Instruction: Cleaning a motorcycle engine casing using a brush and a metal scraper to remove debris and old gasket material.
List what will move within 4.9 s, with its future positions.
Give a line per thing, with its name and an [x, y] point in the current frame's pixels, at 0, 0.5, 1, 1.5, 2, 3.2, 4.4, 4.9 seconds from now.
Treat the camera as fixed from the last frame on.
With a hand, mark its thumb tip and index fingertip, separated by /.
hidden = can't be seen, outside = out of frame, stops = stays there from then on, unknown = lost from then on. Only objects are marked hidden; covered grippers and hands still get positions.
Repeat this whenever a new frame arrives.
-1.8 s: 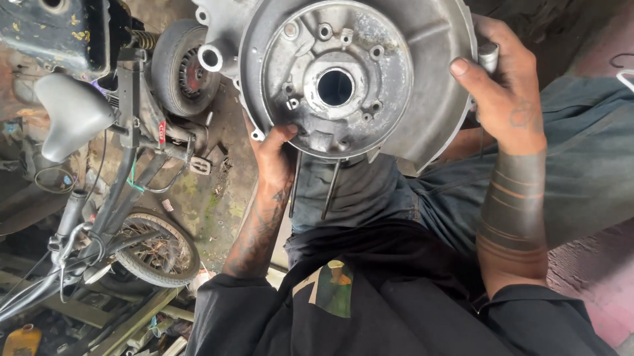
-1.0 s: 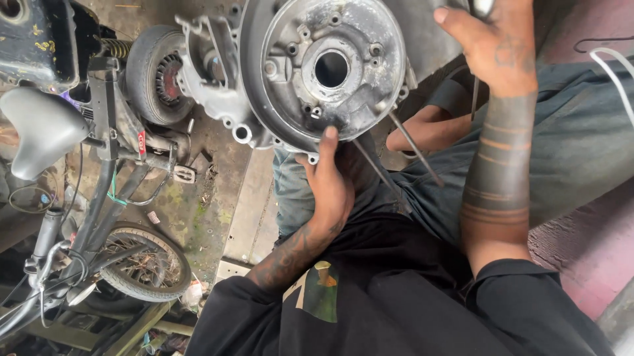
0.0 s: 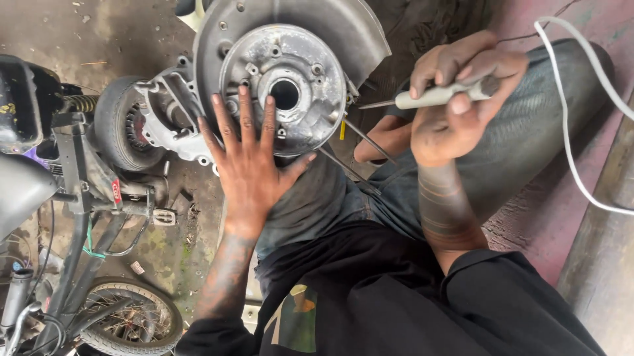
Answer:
metal scraper with pale grey handle: [432, 96] [376, 86] [358, 102] [366, 108] [362, 101] [380, 95] [390, 102] [387, 101]
right hand: [460, 90]/[470, 70] [365, 94]/[367, 75] [356, 123]/[352, 96] [368, 126]/[362, 106] [366, 123]/[362, 95] [373, 113]/[376, 86] [373, 119]/[377, 91] [371, 112]/[378, 85]

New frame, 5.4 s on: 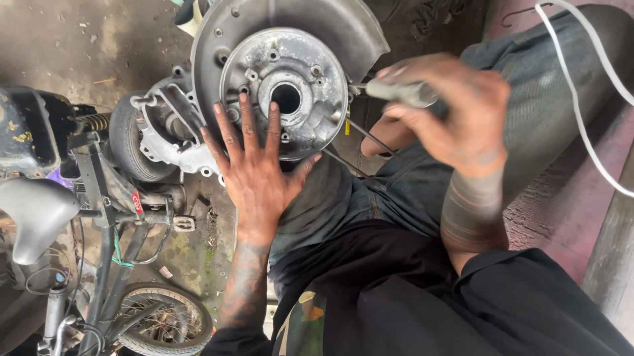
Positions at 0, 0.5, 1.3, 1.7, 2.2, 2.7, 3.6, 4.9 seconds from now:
metal scraper with pale grey handle: [392, 91] [382, 70] [355, 86] [375, 95] [358, 71] [387, 101] [365, 157] [382, 158]
right hand: [379, 107]/[393, 78] [357, 80]/[375, 62] [352, 104]/[355, 83] [357, 107]/[367, 91] [351, 101]/[355, 75] [365, 114]/[374, 88] [364, 175]/[348, 118] [360, 145]/[361, 141]

